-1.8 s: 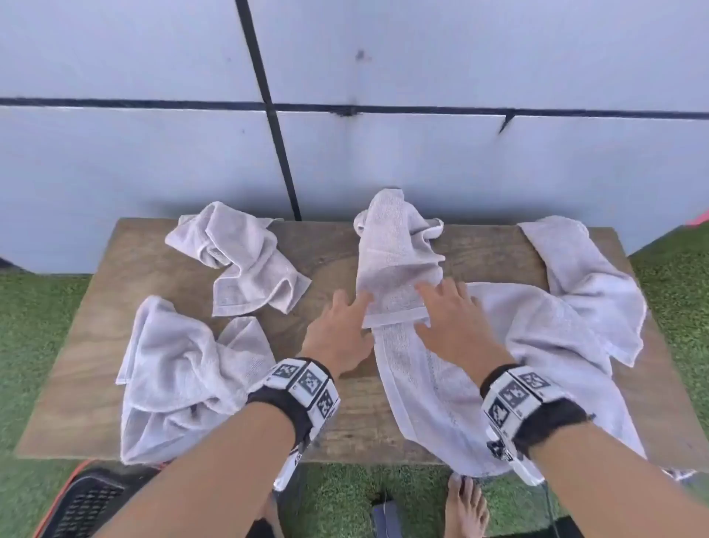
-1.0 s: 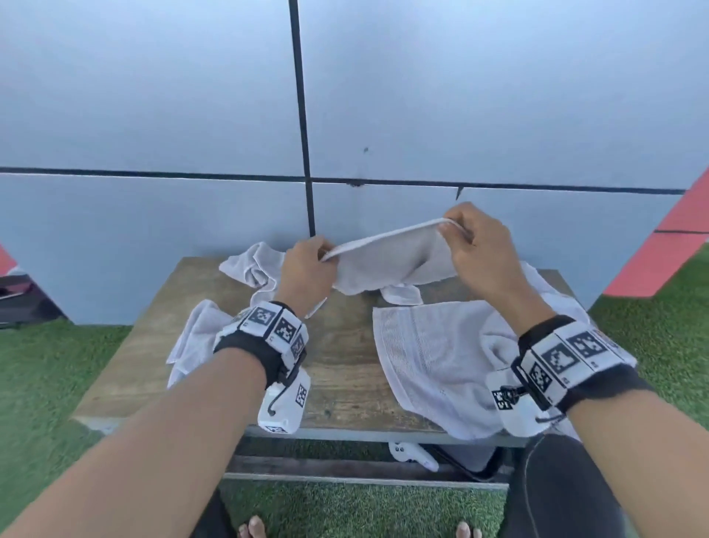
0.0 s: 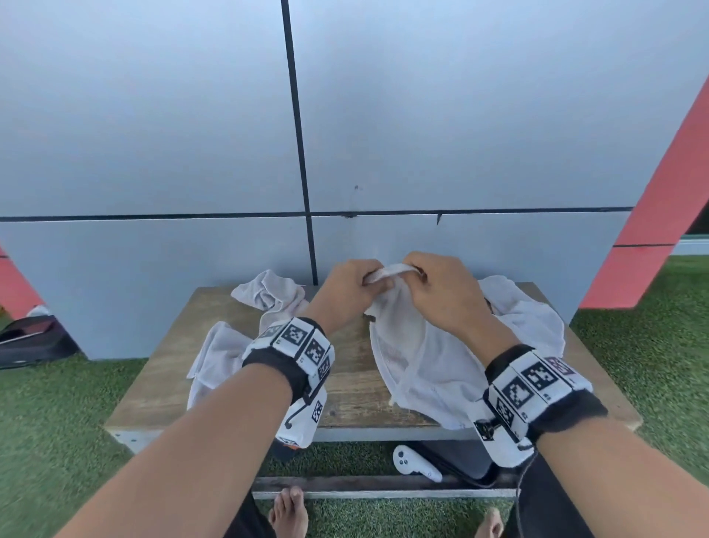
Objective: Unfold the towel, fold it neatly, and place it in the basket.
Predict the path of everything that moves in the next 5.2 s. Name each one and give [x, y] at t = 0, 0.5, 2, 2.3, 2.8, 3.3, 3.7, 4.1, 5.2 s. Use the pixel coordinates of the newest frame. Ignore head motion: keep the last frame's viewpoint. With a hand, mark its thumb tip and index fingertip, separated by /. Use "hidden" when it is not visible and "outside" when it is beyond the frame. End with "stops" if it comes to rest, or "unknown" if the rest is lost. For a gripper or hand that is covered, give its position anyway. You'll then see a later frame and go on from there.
small pale towel with checkered stripe: [399, 316] [403, 318] [389, 321] [397, 318] [401, 328] [406, 328] [420, 318] [419, 356] [390, 296]
left hand: [389, 282]/[372, 292] [404, 262]/[399, 277] [369, 264]/[368, 272] [363, 258]/[357, 272] [387, 267]/[375, 276] [393, 269]/[384, 281] [370, 299]/[355, 311] [367, 318]/[351, 332] [362, 261]/[359, 272]
right hand: [407, 269]/[408, 280] [402, 273]/[404, 261] [402, 262]/[403, 269] [399, 281]/[402, 267] [395, 273]/[399, 267] [409, 265]/[416, 262] [451, 232]/[444, 237] [471, 323]/[468, 329] [413, 273]/[408, 273]

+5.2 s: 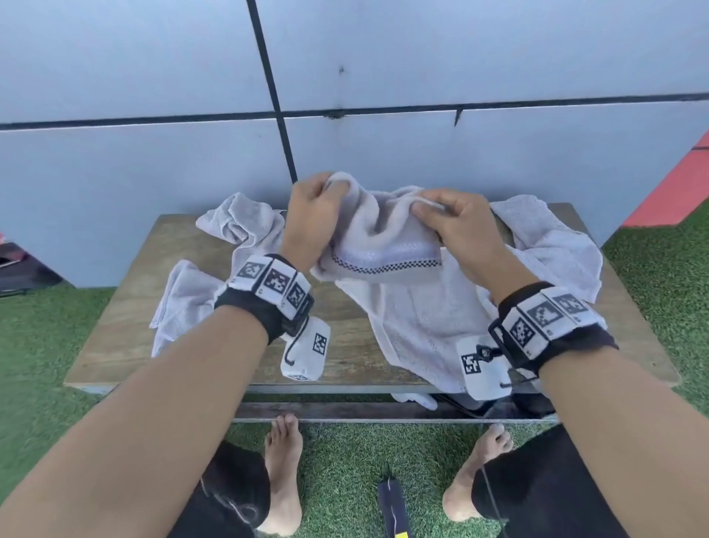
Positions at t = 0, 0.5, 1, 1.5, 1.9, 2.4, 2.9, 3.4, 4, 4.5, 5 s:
small pale towel with checkered stripe: [382, 235] [364, 321] [363, 276] [365, 134] [368, 143] [377, 179] [379, 207] [395, 206] [395, 347] [390, 318] [388, 309]
left hand: [342, 190]/[336, 206] [346, 316]/[341, 331] [349, 235]/[331, 240] [291, 87]/[296, 101] [297, 104]/[303, 113] [285, 177]/[296, 180] [274, 216]/[282, 216] [241, 155]/[250, 177] [275, 280]/[269, 298] [301, 241]/[290, 262] [317, 238]/[316, 243]
right hand: [414, 206]/[407, 207] [384, 307]/[386, 313] [378, 238]/[384, 245] [439, 80]/[446, 93] [444, 96]/[445, 105] [474, 159]/[465, 164] [503, 186]/[502, 193] [568, 158]/[566, 166] [518, 263]/[519, 267] [476, 243]/[485, 252] [438, 239]/[440, 241]

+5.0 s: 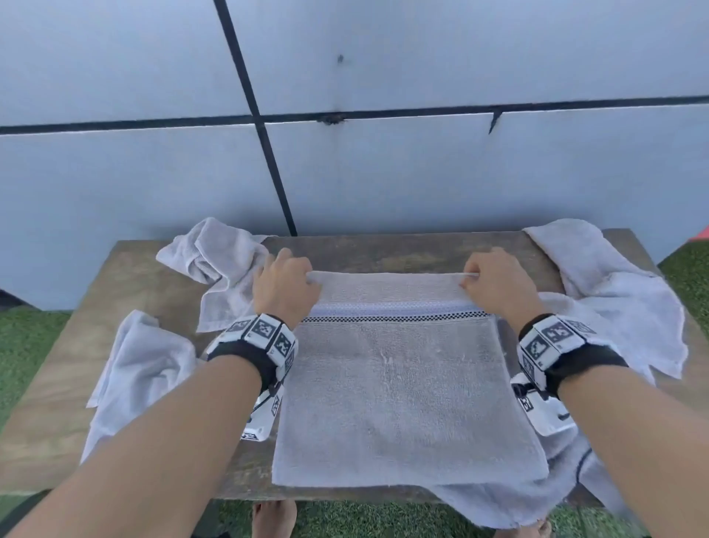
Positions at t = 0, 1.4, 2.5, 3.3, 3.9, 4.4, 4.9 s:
small pale towel with checkered stripe: [401, 377] [425, 471] [435, 475] [430, 462] [405, 434] [398, 446] [399, 443]
left hand: [309, 280]/[308, 285] [451, 395]/[438, 384] [425, 375]/[422, 389] [403, 370]/[374, 380] [271, 372]/[239, 387] [240, 384]/[234, 376] [212, 354]/[220, 338]
right hand: [466, 282]/[468, 286] [451, 385]/[455, 373] [461, 367]/[451, 368] [493, 344]/[486, 327] [566, 288]/[567, 271] [585, 297]/[586, 282] [621, 290]/[620, 281]

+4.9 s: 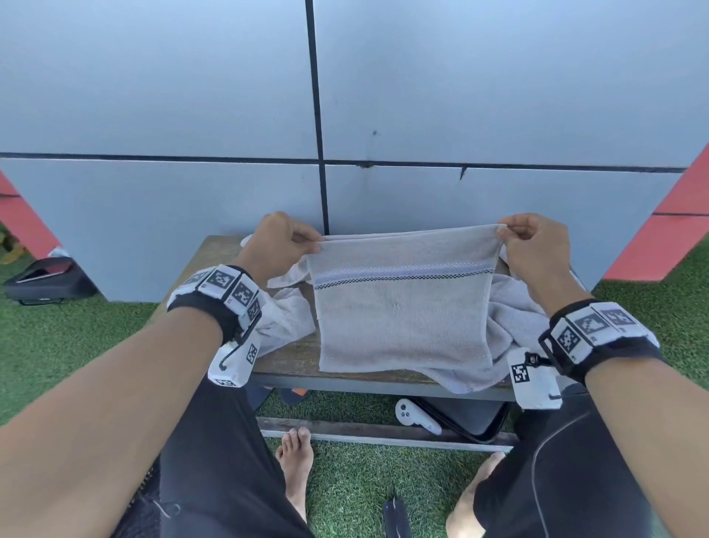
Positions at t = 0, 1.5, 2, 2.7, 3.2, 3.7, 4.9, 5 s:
small pale towel with checkered stripe: [403, 302] [405, 318] [399, 314] [401, 311] [402, 252] [394, 321] stops
left hand: [317, 249]/[321, 243] [336, 291]/[333, 295] [336, 285]/[336, 291] [334, 282]/[325, 286] [324, 249]/[323, 246] [332, 332]/[316, 339] [319, 340]/[315, 337] [329, 325]/[322, 318]
right hand: [502, 226]/[501, 222] [483, 288]/[479, 293] [459, 280]/[456, 286] [464, 276]/[462, 282] [482, 248]/[477, 246] [468, 336]/[480, 347] [473, 341]/[482, 336] [466, 324]/[475, 316]

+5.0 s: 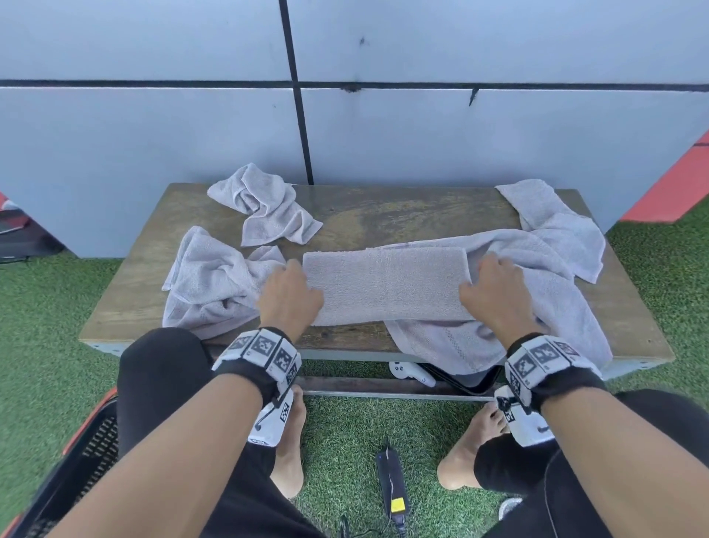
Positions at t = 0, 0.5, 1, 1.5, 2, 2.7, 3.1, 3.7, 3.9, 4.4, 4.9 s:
small pale towel with checkered stripe: [387, 285] [386, 287] [386, 287] [386, 287] [393, 286] [358, 273] [372, 250] [356, 238] [353, 270] [357, 282] [364, 281]
left hand: [312, 291]/[303, 284] [378, 281]/[374, 256] [355, 277]/[347, 251] [333, 274]/[323, 251] [338, 274]/[329, 265] [313, 284]/[307, 285] [328, 257]/[338, 249] [322, 217]/[314, 239] [323, 240]/[308, 263] [329, 245]/[320, 266] [332, 246]/[325, 265]
right hand: [469, 288]/[480, 277] [387, 281]/[389, 254] [413, 275]/[419, 251] [428, 276]/[462, 257] [449, 278]/[468, 264] [374, 285]/[368, 267] [343, 322]/[354, 281] [384, 246]/[381, 250] [380, 261]/[395, 281] [389, 267]/[402, 275] [390, 264]/[399, 274]

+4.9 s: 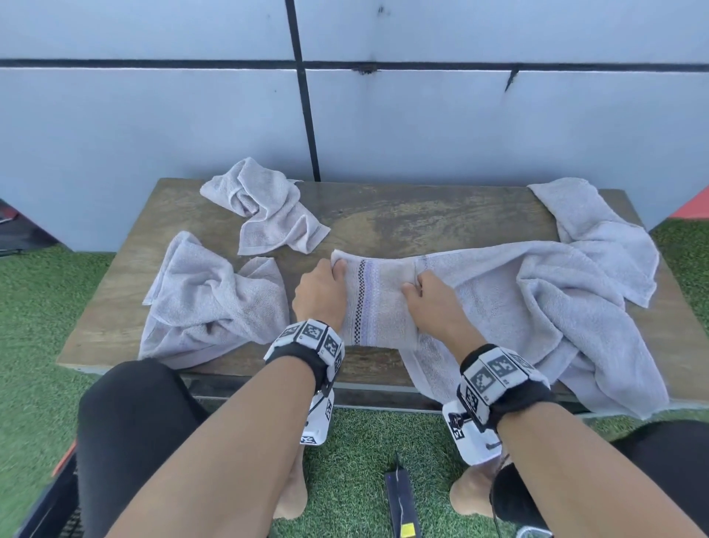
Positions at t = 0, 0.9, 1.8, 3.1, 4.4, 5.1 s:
small pale towel with checkered stripe: [377, 301] [371, 305] [367, 306] [361, 274] [90, 524] outside
left hand: [340, 259]/[333, 280] [328, 259]/[328, 281] [364, 297]/[361, 265] [354, 279]/[329, 254] outside outside
right hand: [408, 282]/[418, 295] [404, 284]/[414, 300] [371, 292]/[372, 263] [376, 257]/[365, 234] [105, 493]/[103, 481] [105, 516]/[114, 517]

